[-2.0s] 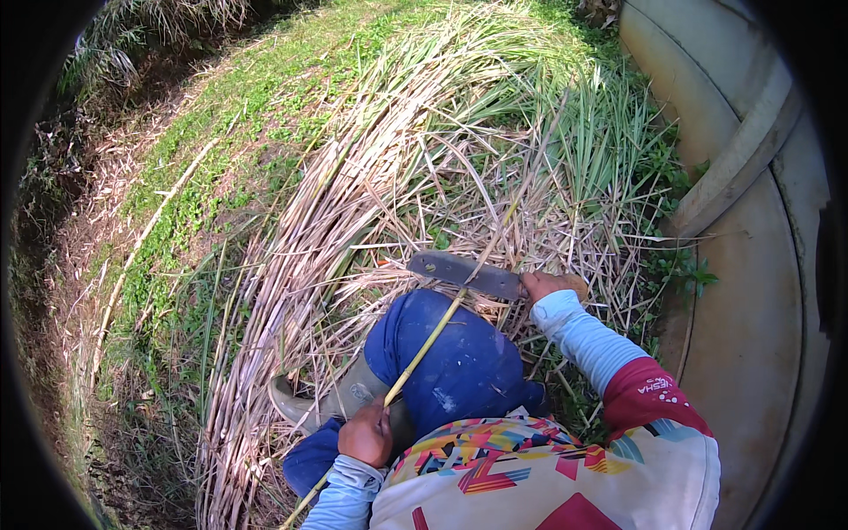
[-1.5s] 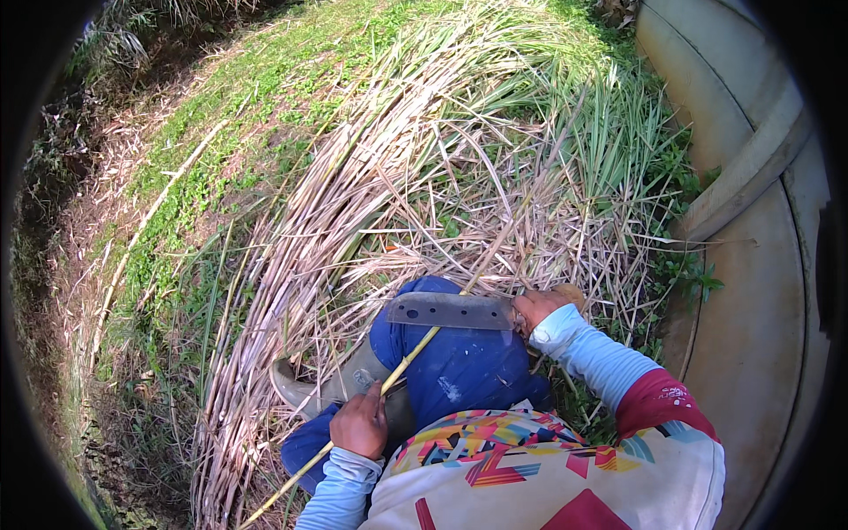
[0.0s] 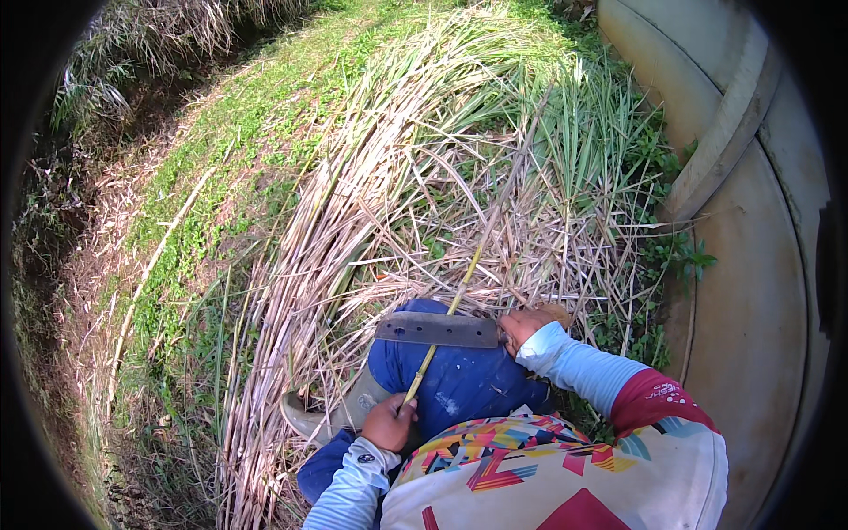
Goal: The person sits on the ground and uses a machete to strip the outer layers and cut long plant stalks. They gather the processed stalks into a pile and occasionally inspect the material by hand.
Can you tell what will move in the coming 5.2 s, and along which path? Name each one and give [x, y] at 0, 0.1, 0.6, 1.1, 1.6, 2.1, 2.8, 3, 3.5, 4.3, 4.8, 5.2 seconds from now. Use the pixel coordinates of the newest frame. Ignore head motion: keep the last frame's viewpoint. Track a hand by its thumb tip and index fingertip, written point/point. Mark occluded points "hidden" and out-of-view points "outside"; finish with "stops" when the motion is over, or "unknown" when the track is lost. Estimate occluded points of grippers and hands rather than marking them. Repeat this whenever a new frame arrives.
machete with wooden handle: [461, 331] [465, 326] [488, 262] [526, 216] [528, 217] [458, 351] [466, 322] [491, 259] [466, 322] [513, 227] [522, 218] [487, 271]
long yellow-green cane stalk: [447, 318] [449, 312] [447, 324] [454, 316] [455, 315] [449, 322] [456, 300] [456, 313] [451, 302] [449, 306] [452, 303] [448, 309]
left hand: [413, 407]/[410, 401] [409, 410]/[408, 404] [382, 441]/[378, 435] [381, 445]/[372, 441] [375, 448]/[370, 448] [381, 449]/[381, 451] [385, 428]/[393, 435] [387, 434]/[393, 440] [379, 435]/[380, 439] [373, 449]/[371, 448] [368, 465]/[361, 453] [354, 468]/[348, 449]
right hand: [512, 334]/[507, 323] [518, 327]/[513, 315] [534, 296]/[534, 282] [559, 262]/[561, 252] [554, 251]/[556, 245] [512, 351]/[505, 337] [519, 326]/[517, 312] [535, 284]/[536, 272] [520, 320]/[517, 306] [548, 276]/[550, 265] [551, 267]/[555, 257] [529, 296]/[530, 284]

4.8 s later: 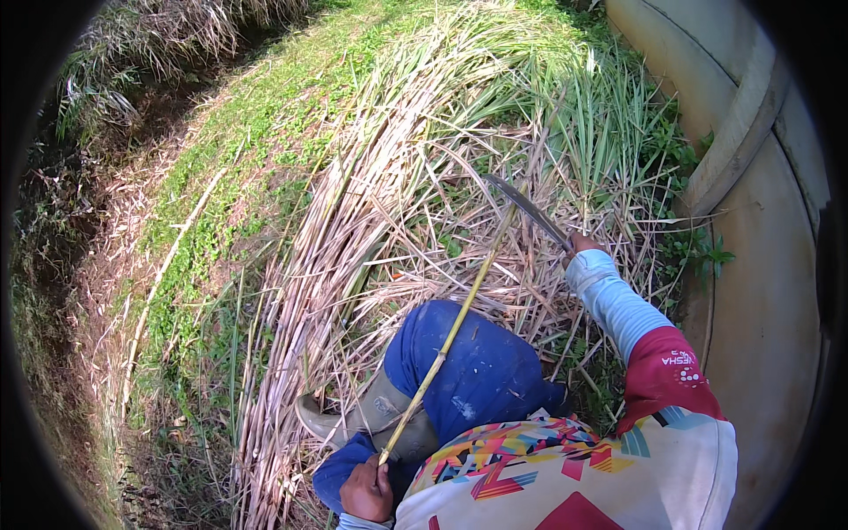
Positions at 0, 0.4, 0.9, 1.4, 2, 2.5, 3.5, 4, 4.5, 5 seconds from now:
machete with wooden handle: [535, 215] [501, 270] [470, 316] [472, 310] [470, 314] [466, 314] [485, 271] [474, 297] [456, 315] [519, 204]
long yellow-green cane stalk: [466, 305] [462, 311] [466, 294] [471, 289] [480, 294] [471, 287] [464, 295] [451, 314] [448, 281] [447, 275]
left hand: [383, 469]/[376, 458] [368, 474]/[363, 455] [355, 496]/[351, 481] [341, 526]/[340, 517] [392, 476]/[378, 457] [392, 438]/[394, 428] [372, 465]/[371, 457] [362, 459]/[372, 460] [356, 417]/[369, 429] [339, 433]/[348, 440]
right hand: [566, 265]/[570, 254] [544, 295]/[545, 282] [523, 315]/[518, 299] [524, 313]/[522, 298] [517, 336]/[518, 319] [515, 345]/[515, 328] [530, 295]/[529, 283] [527, 307]/[525, 292] [506, 336]/[504, 312] [542, 250]/[547, 242]

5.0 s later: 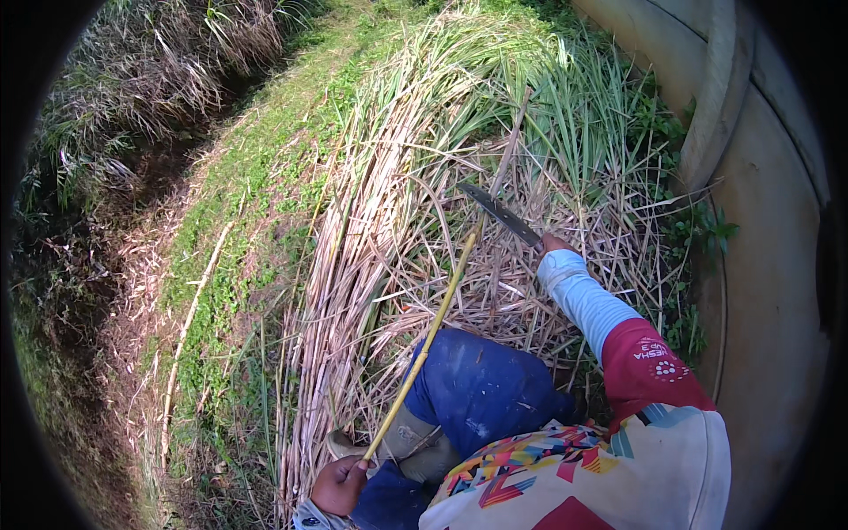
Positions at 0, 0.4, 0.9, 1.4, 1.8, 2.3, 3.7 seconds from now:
machete with wooden handle: [509, 220] [472, 313] [484, 308] [489, 306] [499, 280] [527, 212] [488, 263]
long yellow-green cane stalk: [445, 305] [446, 337] [468, 337] [463, 337] [481, 335] [461, 323] [465, 344]
left hand: [362, 464]/[372, 470] [368, 493]/[381, 500] [404, 499]/[406, 492] [418, 477]/[417, 476] [405, 491]/[407, 492] [401, 484]/[409, 489] outside
right hand: [539, 262]/[543, 252] [524, 315]/[521, 298] [531, 322]/[527, 309] [542, 305]/[535, 294] [543, 299]/[542, 289] [561, 254]/[565, 245] [530, 298]/[531, 289]

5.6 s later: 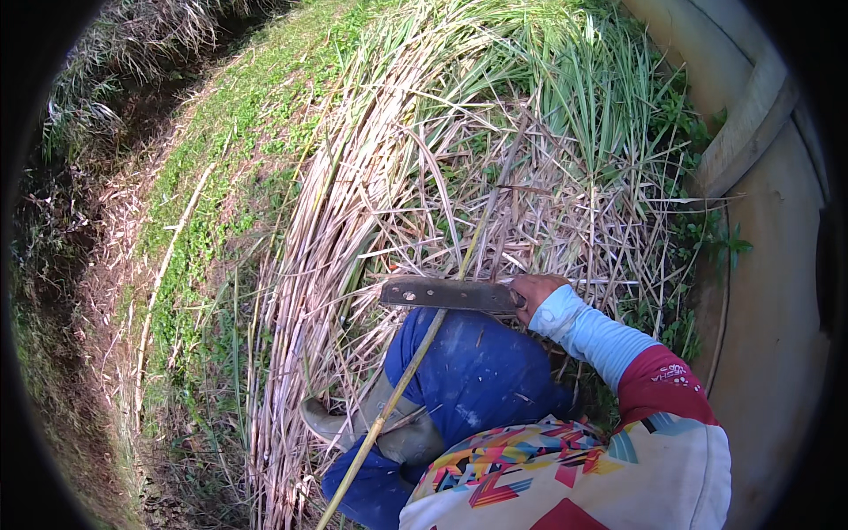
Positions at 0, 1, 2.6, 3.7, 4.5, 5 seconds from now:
machete with wooden handle: [469, 295] [481, 246] [472, 241] [470, 218] [438, 232] [435, 251]
long yellow-green cane stalk: [435, 326] [434, 322] [410, 327] [346, 346] [343, 333] [328, 338]
right hand: [523, 306]/[517, 286] [527, 265]/[530, 253] [518, 275]/[519, 263] [507, 252]/[514, 244] [488, 262]/[491, 249] [490, 271]/[490, 256]

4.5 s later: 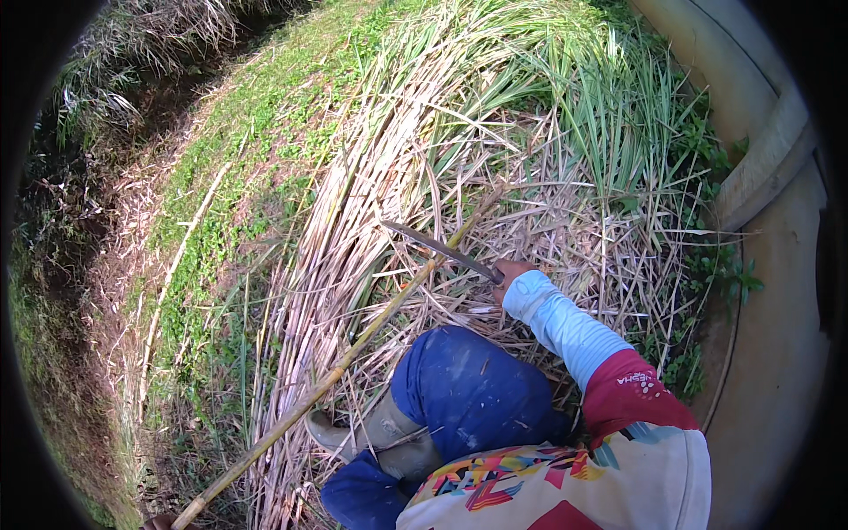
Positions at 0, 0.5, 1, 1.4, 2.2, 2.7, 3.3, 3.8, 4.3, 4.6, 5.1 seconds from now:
machete with wooden handle: [453, 254] [449, 275] [502, 216] [474, 239] [504, 220] [506, 209] [465, 257] [507, 232] [506, 230] [451, 259] [488, 238]
long yellow-green cane stalk: [352, 355] [337, 361] [320, 368] [318, 371] hidden hidden [294, 377] [302, 375] [320, 362] [322, 371] [324, 373]
right hand: [502, 288]/[505, 274] [502, 299]/[504, 283] [526, 246]/[528, 246] [508, 267]/[510, 260] [522, 259]/[528, 252] [538, 253]/[540, 245] [504, 306]/[512, 291] [524, 270]/[531, 263] [525, 262]/[532, 256] [505, 285]/[509, 275] [526, 265]/[530, 258]

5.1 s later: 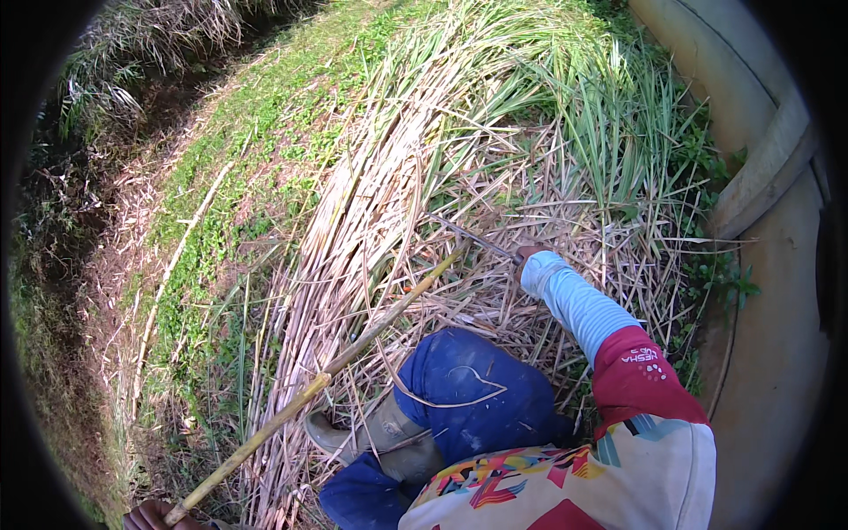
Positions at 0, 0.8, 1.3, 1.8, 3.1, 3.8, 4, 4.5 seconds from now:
machete with wooden handle: [486, 245] [466, 257] [482, 287] [470, 288] [478, 286] [492, 221] [462, 327] [503, 292]
long yellow-green cane stalk: [326, 376] [331, 370] [374, 388] [383, 407] [415, 389] [442, 367] [443, 374] [472, 360]
right hand: [523, 271]/[528, 264] [510, 290]/[516, 279] [528, 318]/[531, 309] [513, 314]/[513, 305] [534, 301]/[532, 283] [548, 264]/[548, 246] [527, 312]/[524, 295] [556, 307]/[556, 288]

